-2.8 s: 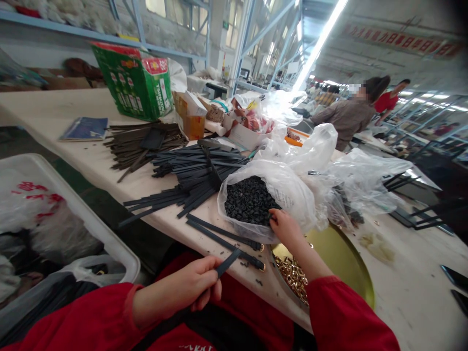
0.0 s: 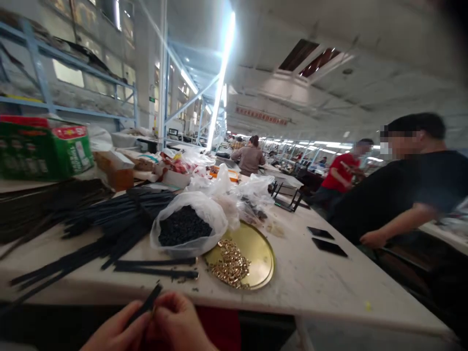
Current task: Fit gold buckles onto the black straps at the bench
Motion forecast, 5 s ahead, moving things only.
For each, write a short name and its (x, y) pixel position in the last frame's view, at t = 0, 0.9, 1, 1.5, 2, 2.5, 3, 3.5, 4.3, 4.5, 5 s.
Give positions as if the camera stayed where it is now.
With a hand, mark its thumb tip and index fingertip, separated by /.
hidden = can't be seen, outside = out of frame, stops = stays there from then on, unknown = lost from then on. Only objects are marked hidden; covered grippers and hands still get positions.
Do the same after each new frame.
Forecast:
black strap: (143, 308) outside outside outside (152, 344) (160, 306) (162, 298) (160, 301) (169, 264) (169, 260) (173, 245)
gold buckle: hidden (182, 336) (179, 341) outside (153, 338) (166, 299) (164, 296) (161, 297) hidden hidden hidden
left hand: (164, 312)/(157, 319) outside outside outside (160, 345)/outside (165, 307)/(163, 317) (164, 302)/(164, 306) (166, 293)/(159, 309) (172, 264)/(173, 273) (173, 257)/(173, 267) (178, 241)/(178, 251)
right hand: (149, 314)/(156, 305) (184, 327)/(186, 310) (183, 330)/(184, 313) outside/(167, 326) (156, 338)/(154, 330) (169, 298)/(168, 298) (169, 288)/(167, 292) (169, 292)/(164, 298) (193, 236)/(191, 239) (195, 234)/(192, 234) (188, 233)/(187, 239)

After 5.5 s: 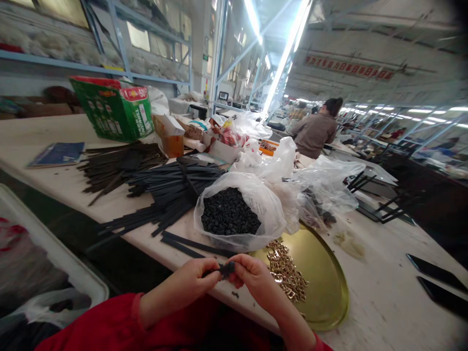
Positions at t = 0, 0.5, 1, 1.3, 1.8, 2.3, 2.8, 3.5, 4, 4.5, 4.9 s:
black strap: (216, 272) (206, 286) (207, 288) (204, 297) (202, 310) (206, 328) (203, 346) (199, 252) (200, 247) stops
black strap: hidden hidden hidden hidden hidden hidden hidden hidden (171, 204) (154, 180) (160, 275)
gold buckle: hidden hidden (210, 281) (213, 292) hidden hidden hidden hidden hidden hidden hidden
small black keeper loop: (230, 266) (217, 279) (216, 286) (216, 297) (214, 315) hidden hidden hidden hidden hidden hidden
left hand: (221, 277)/(221, 287) (215, 287)/(216, 298) (207, 289)/(211, 280) (210, 294)/(205, 296) (208, 312)/(206, 308) (203, 346)/(220, 317) outside (218, 254)/(215, 256) (172, 206)/(170, 207) (139, 176)/(131, 170) (198, 237)/(197, 237)
right hand: (230, 261)/(225, 270) (221, 277)/(220, 284) (232, 277)/(217, 291) (222, 290)/(221, 299) (219, 308)/(226, 313) (215, 319)/(214, 324) (214, 334)/(209, 333) (220, 271)/(224, 258) (220, 271)/(226, 257) (238, 261)/(238, 249) (232, 223)/(226, 219)

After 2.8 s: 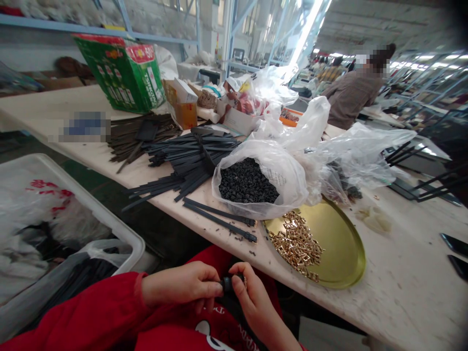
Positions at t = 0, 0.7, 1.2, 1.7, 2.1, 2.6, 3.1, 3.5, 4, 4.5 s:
black strap: (227, 284) (218, 214) (218, 210) stops
black strap: hidden hidden (188, 172) (173, 136) (187, 227) (195, 237) (193, 263) (188, 284) (190, 281) (184, 288)
small black keeper loop: hidden hidden hidden hidden hidden (244, 189) (236, 223) (241, 237) (243, 237) (237, 249)
left hand: (226, 291)/(219, 299) (235, 217)/(233, 219) (189, 174)/(187, 175) (157, 130)/(149, 124) (219, 197)/(218, 198) (219, 220)/(227, 212) (232, 226)/(231, 233) (223, 266)/(228, 263) (212, 276)/(217, 271) (212, 262)/(215, 279)
right hand: (235, 277)/(230, 277) (237, 232)/(241, 222) (238, 232)/(242, 221) (256, 224)/(256, 212) (248, 191)/(242, 187) (247, 190)/(244, 188) (238, 225)/(239, 222) (240, 239)/(241, 242) (242, 239)/(244, 242) (235, 251)/(236, 253)

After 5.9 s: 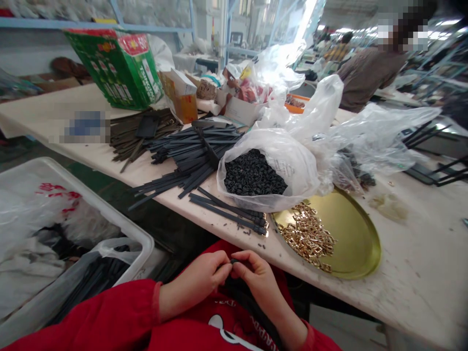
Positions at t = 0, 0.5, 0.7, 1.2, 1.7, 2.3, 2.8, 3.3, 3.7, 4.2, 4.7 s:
black strap: (230, 264) (230, 245) (231, 241) (233, 251) (238, 259) (238, 257) (246, 238) (234, 247) (233, 239) (236, 248) (236, 256)
gold buckle: hidden hidden hidden hidden hidden (302, 217) (259, 244) (249, 256) (248, 238) (245, 242) (242, 250)
left hand: (228, 267)/(225, 279) (236, 249)/(239, 247) (237, 241)/(237, 248) (237, 255)/(236, 261) (240, 264)/(239, 269) (242, 262)/(241, 265) (256, 242)/(255, 246) (245, 253)/(246, 253) (239, 244)/(240, 250) (238, 251)/(237, 263) (241, 257)/(239, 269)
right hand: (233, 263)/(234, 258) (262, 239)/(260, 235) (300, 216)/(295, 213) (296, 212)/(299, 212) (300, 216)/(301, 213) (301, 214)/(306, 217) (261, 237)/(262, 249) (247, 261)/(250, 263) (251, 239)/(250, 242) (250, 241)/(250, 247) (248, 248)/(247, 249)

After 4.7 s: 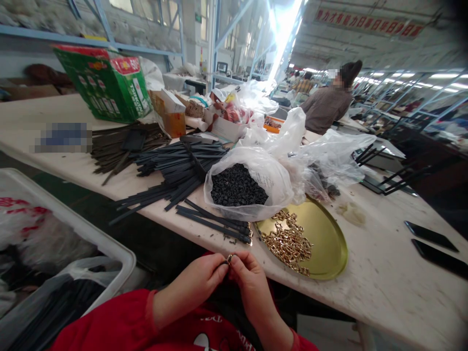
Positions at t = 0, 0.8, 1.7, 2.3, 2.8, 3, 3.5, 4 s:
black strap: (224, 264) (227, 259) (230, 252) (215, 230) (215, 234) (218, 236) (221, 222) (223, 232)
small black keeper loop: hidden hidden hidden hidden hidden (242, 198) (231, 216) (231, 228)
left hand: (228, 265)/(227, 277) (232, 259)/(221, 264) (229, 254)/(219, 260) (220, 230)/(218, 234) (222, 235)/(221, 239) (224, 237)/(221, 240) (227, 220)/(223, 225) (223, 234)/(223, 240)
right hand: (235, 256)/(234, 258) (233, 252)/(231, 261) (227, 251)/(230, 254) (250, 200)/(246, 199) (246, 203)/(243, 201) (247, 200)/(243, 199) (234, 217)/(236, 215) (236, 228)/(236, 228)

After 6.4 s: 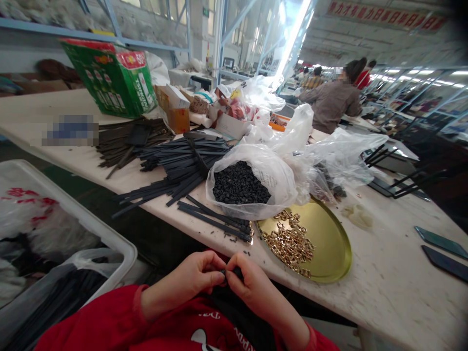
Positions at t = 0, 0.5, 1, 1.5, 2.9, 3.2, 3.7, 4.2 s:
black strap: (224, 276) (225, 260) (218, 218) (220, 219) (213, 213) stops
black strap: hidden hidden hidden (197, 191) (186, 269) (192, 254) (194, 258) (196, 277)
small black keeper loop: hidden hidden hidden hidden hidden (241, 197) (245, 193) (243, 230)
left hand: (228, 276)/(226, 275) (223, 262)/(229, 255) (215, 202)/(213, 205) (195, 196)/(194, 200) (221, 239)/(221, 248) (220, 223)/(222, 228) (222, 229)/(228, 229) (228, 239)/(236, 241)
right hand: (227, 271)/(229, 275) (233, 255)/(227, 255) (232, 231)/(236, 221) (233, 232)/(236, 221) (231, 222)/(233, 230) (244, 196)/(244, 198) (245, 198)/(244, 193) (245, 229)/(249, 229)

